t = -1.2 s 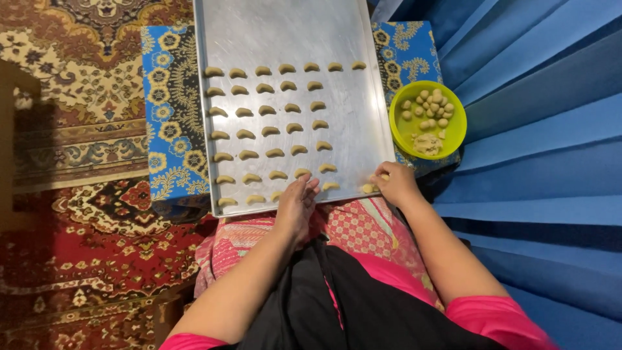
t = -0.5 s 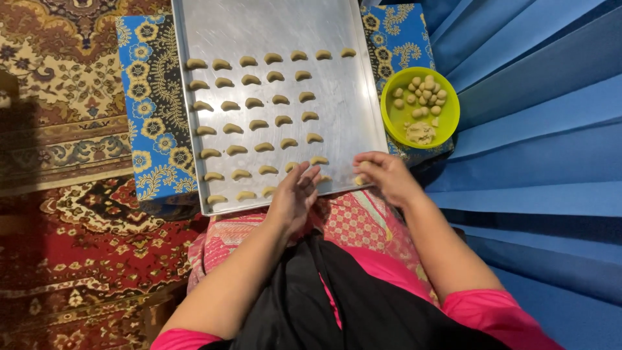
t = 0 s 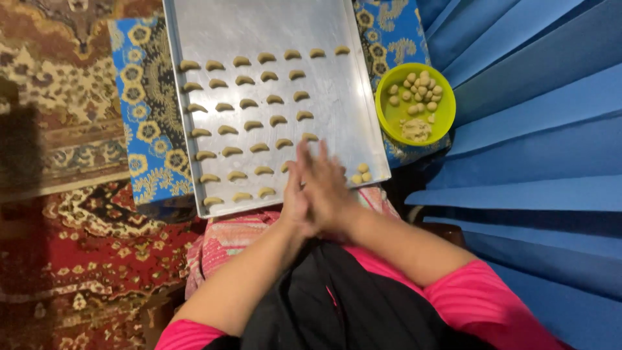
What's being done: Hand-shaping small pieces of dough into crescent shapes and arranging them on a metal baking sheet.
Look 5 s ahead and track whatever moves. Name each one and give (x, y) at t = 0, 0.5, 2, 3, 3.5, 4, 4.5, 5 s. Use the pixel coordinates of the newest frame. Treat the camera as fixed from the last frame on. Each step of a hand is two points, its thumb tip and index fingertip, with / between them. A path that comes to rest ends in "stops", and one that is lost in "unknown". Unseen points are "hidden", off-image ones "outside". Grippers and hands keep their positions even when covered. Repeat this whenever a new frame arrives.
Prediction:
small dough piece shaped into a crescent: hidden hidden hidden hidden hidden hidden (309, 198) (329, 178)
left hand: (283, 150)/(327, 148) (289, 166)/(336, 164) (300, 175)/(329, 167) (284, 173)/(326, 160) (273, 171)/(317, 151) (273, 175)/(328, 165) (263, 172)/(308, 167) (305, 170)/(301, 158)
right hand: (300, 221)/(301, 146) (307, 194)/(315, 143) (289, 219)/(312, 145) (311, 172)/(332, 128) (290, 240)/(303, 164) (309, 177)/(323, 133) (312, 217)/(313, 187) (321, 203)/(319, 201)

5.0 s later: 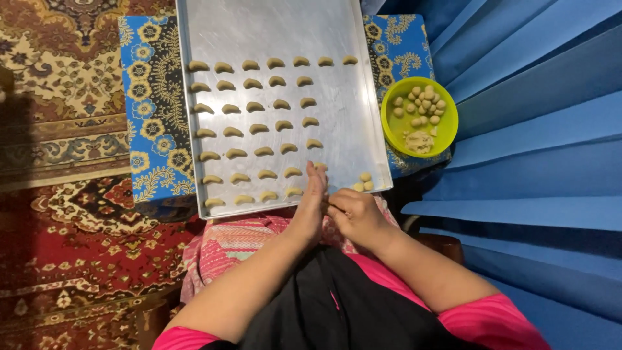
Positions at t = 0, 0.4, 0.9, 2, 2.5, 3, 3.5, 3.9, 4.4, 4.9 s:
small dough piece shaped into a crescent: (334, 183) (347, 169) (342, 139) stops
left hand: (311, 174)/(305, 161) (298, 167)/(297, 154) (296, 177)/(295, 169) (291, 175)/(292, 168) (285, 166)/(290, 162) (311, 159)/(337, 166) (278, 166)/(328, 156) (285, 176)/(334, 173) (310, 236)/(319, 158) (290, 170)/(321, 158)
right hand: (325, 208)/(323, 205) (348, 175)/(349, 166) (344, 144)/(343, 134) (355, 187)/(361, 171) (358, 174)/(361, 168) (299, 204)/(303, 160) (305, 218)/(315, 163) (312, 199)/(334, 143) (302, 218)/(322, 157) (302, 258)/(308, 179)

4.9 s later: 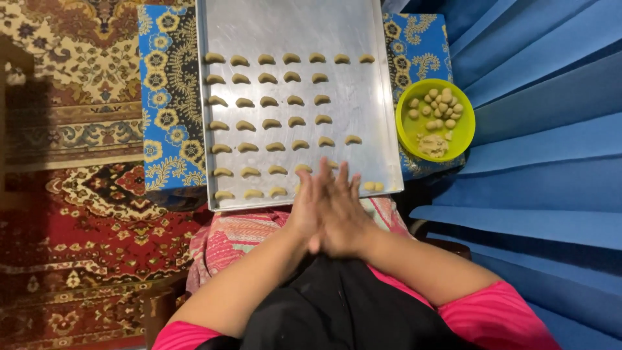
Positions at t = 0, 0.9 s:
left hand: (297, 163)/(329, 154) (296, 165)/(351, 167)
right hand: (305, 252)/(315, 174) (315, 196)/(340, 138)

